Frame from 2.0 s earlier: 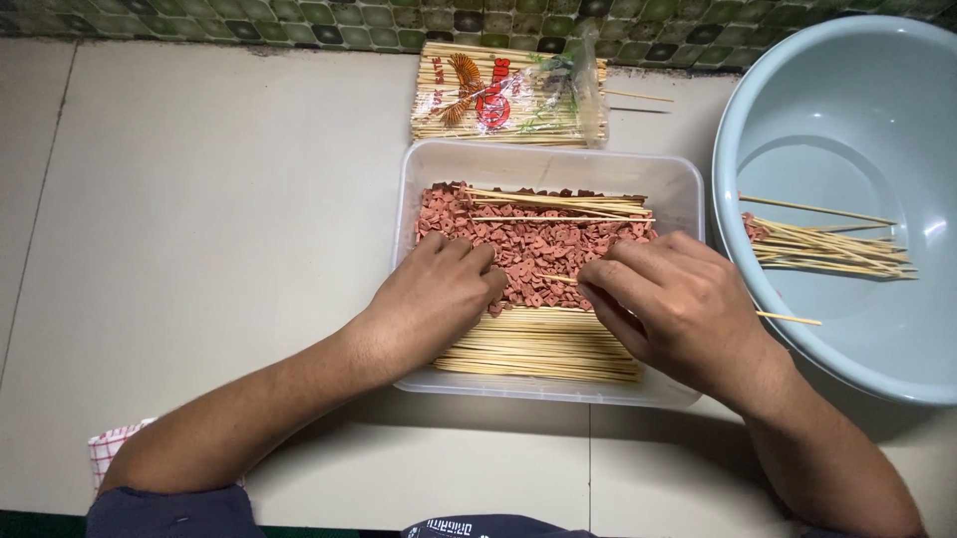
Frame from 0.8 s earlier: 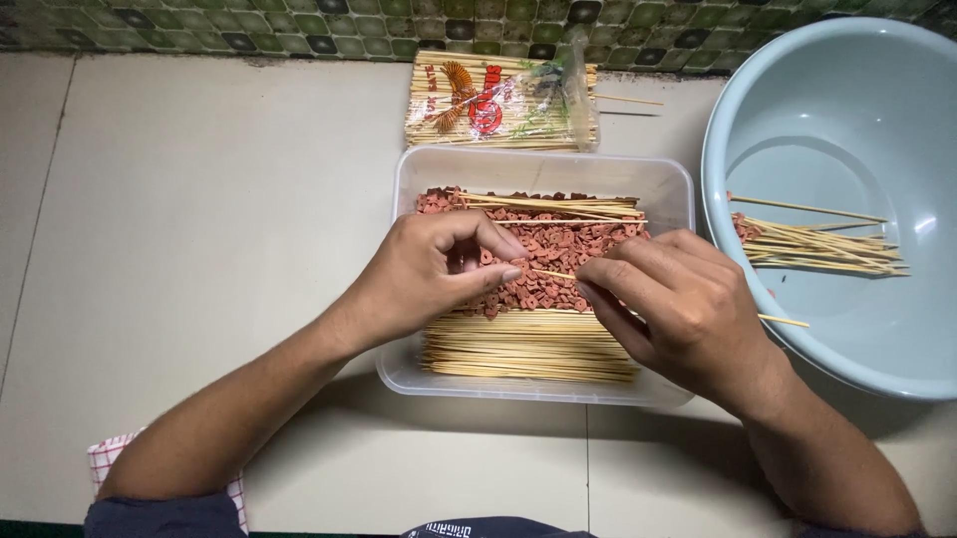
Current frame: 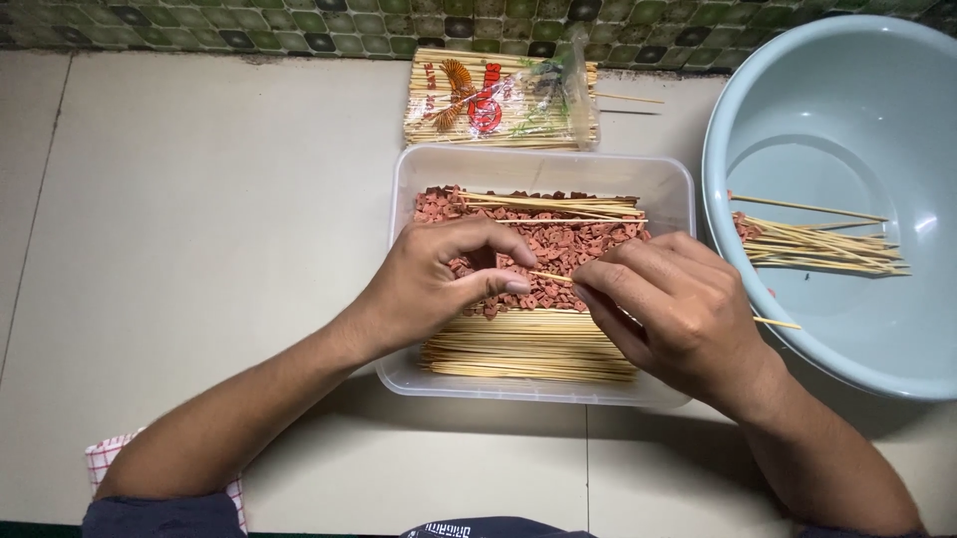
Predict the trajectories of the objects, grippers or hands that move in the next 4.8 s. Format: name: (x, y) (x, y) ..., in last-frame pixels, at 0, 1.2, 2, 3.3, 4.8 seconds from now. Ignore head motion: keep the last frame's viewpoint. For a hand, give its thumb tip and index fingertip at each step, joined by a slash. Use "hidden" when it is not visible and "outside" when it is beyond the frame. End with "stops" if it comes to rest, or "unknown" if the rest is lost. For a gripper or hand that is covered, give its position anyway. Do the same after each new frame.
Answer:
bamboo skewer: (662, 299) (664, 302) (659, 302) (542, 215) (545, 221)
left hand: (522, 288)/(527, 268) (526, 286)/(533, 258) (512, 274)/(515, 272) (445, 219)/(445, 216) (484, 256)/(480, 249)
right hand: (588, 280)/(585, 274) (585, 282)/(584, 273) (580, 287)/(574, 275) (584, 242)/(575, 228) (580, 267)/(563, 250)

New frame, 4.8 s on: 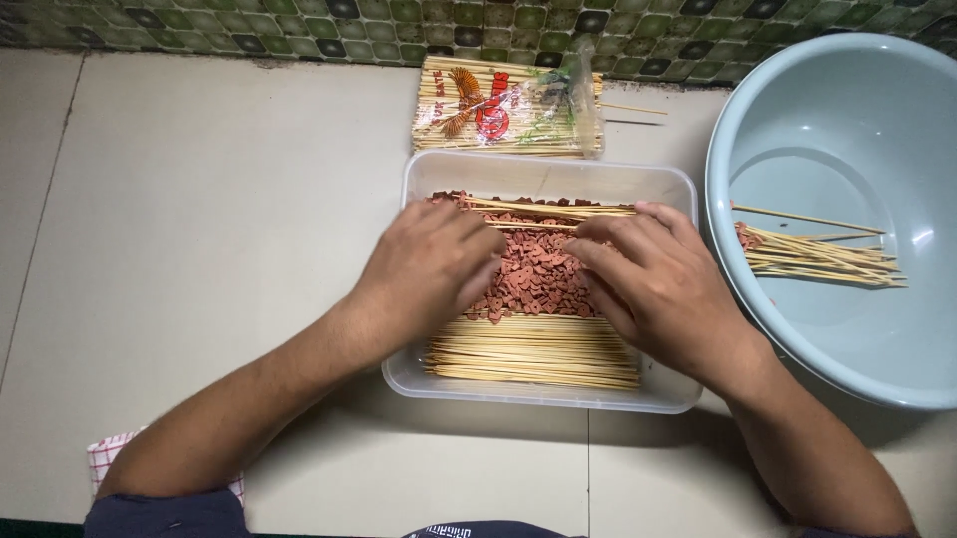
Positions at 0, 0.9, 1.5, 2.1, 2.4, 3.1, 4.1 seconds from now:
left hand: (493, 258)/(488, 251) (506, 325)/(499, 309) (492, 339)/(492, 316) (499, 343)/(493, 318) (496, 342)/(490, 317) (497, 332)/(498, 312) (496, 255)/(489, 252)
right hand: (587, 270)/(571, 252) (552, 327)/(553, 323) (558, 332)/(556, 321) (556, 335)/(557, 326) (555, 338)/(559, 327) (571, 332)/(562, 329) (605, 270)/(606, 266)

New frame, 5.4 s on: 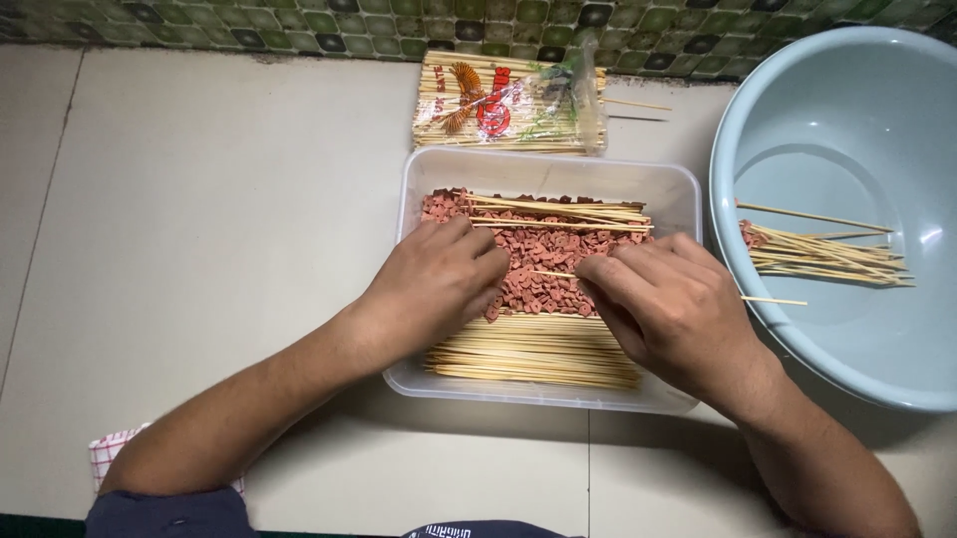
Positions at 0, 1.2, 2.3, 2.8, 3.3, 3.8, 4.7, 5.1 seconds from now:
bamboo skewer: (671, 287) (676, 290) (670, 289) (640, 269) (551, 207) (547, 206) (548, 208) hidden
small pink sausage slice: hidden (541, 277) (541, 274) (528, 255) hidden hidden hidden hidden
left hand: (493, 290)/(490, 270) (533, 292)/(542, 269) (524, 271)/(533, 254) (512, 249)/(508, 246) (446, 200)/(437, 198) (439, 205)/(435, 204) (446, 206)/(438, 205) (495, 249)/(485, 238)
right hand: (588, 276)/(588, 271) (596, 279)/(592, 273) (589, 278)/(588, 272) (603, 265)/(603, 252) (613, 228)/(616, 229) (608, 237)/(597, 220) (597, 244)/(589, 224) (601, 271)/(595, 256)

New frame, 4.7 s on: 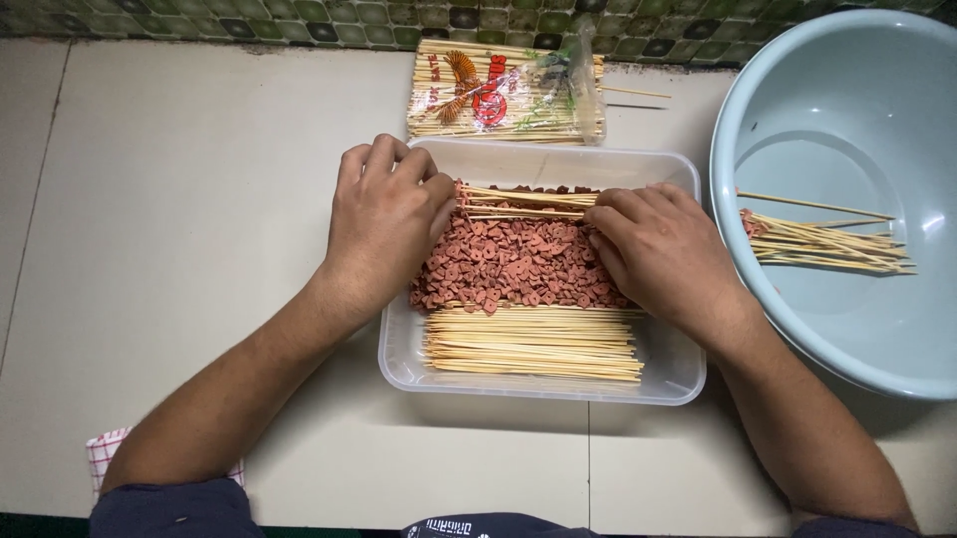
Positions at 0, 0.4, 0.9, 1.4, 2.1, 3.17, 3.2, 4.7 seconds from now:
left hand: (446, 200)/(439, 199) (496, 242)/(486, 231) (523, 315)/(512, 297) (511, 318)/(504, 304) (503, 325)/(502, 300) (509, 311)/(502, 297) (511, 307)/(502, 296) (510, 266)/(503, 258)
right hand: (598, 237)/(589, 218) (601, 263)/(596, 247) (568, 298)/(558, 287) (553, 311)/(558, 311) (553, 324)/(561, 316) (572, 311)/(570, 304) (572, 309)/(571, 303) (577, 285)/(572, 273)

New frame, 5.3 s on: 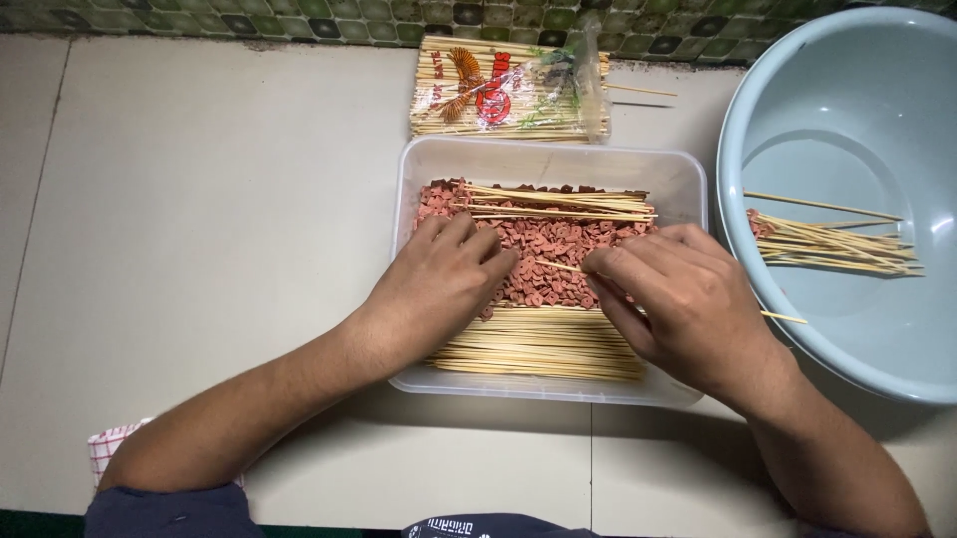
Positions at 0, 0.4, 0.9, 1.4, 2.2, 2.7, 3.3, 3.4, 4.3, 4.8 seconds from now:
bamboo skewer: (671, 291) (667, 292) (660, 295) (663, 293) (692, 286) (675, 290) (674, 289) (674, 289) (674, 290) (619, 250)
small pink sausage slice: hidden hidden hidden hidden (531, 251) (535, 256) (546, 261) (547, 261) (545, 267) (489, 225)
left hand: (492, 289)/(499, 255) (488, 301)/(491, 261) (487, 302)/(486, 266) (484, 285)/(485, 267) (516, 264)/(509, 257) (525, 267)/(513, 260) (531, 277)/(552, 252) (530, 278)/(555, 251) (524, 268)/(529, 262) (472, 221)/(469, 221)
right hand: (595, 277)/(596, 271) (591, 276)/(587, 271) (583, 278)/(584, 273) (587, 279)/(586, 271) (618, 266)/(617, 258) (605, 274)/(605, 270) (608, 275)/(605, 271) (608, 274)/(603, 270) (601, 278)/(596, 269) (630, 250)/(628, 241)

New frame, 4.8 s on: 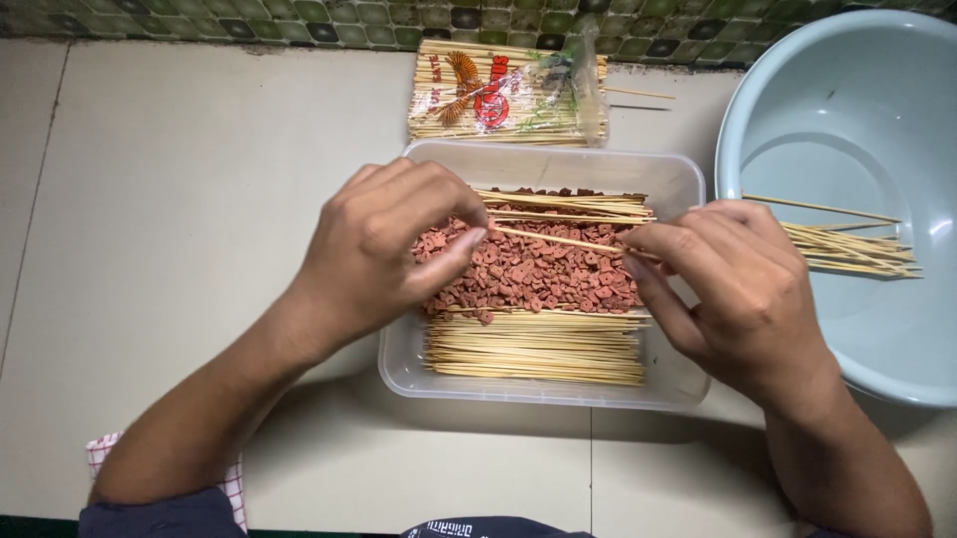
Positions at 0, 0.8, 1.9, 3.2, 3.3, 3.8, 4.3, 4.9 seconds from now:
bamboo skewer: (621, 251) (552, 208) (548, 211) hidden hidden hidden hidden hidden
left hand: (475, 222)/(472, 222) (441, 194)/(438, 196) (431, 199)/(438, 201) (510, 319)/(512, 310) (509, 320)/(511, 311) (509, 335)/(506, 320) (505, 337)/(506, 322) (493, 320)/(498, 311)
right hand: (632, 252)/(629, 243) (607, 239)/(606, 227) (596, 250)/(593, 226) (558, 323)/(558, 323) (559, 327)/(561, 323) (560, 331)/(566, 327) (563, 330)/(565, 327) (572, 327)/(571, 324)

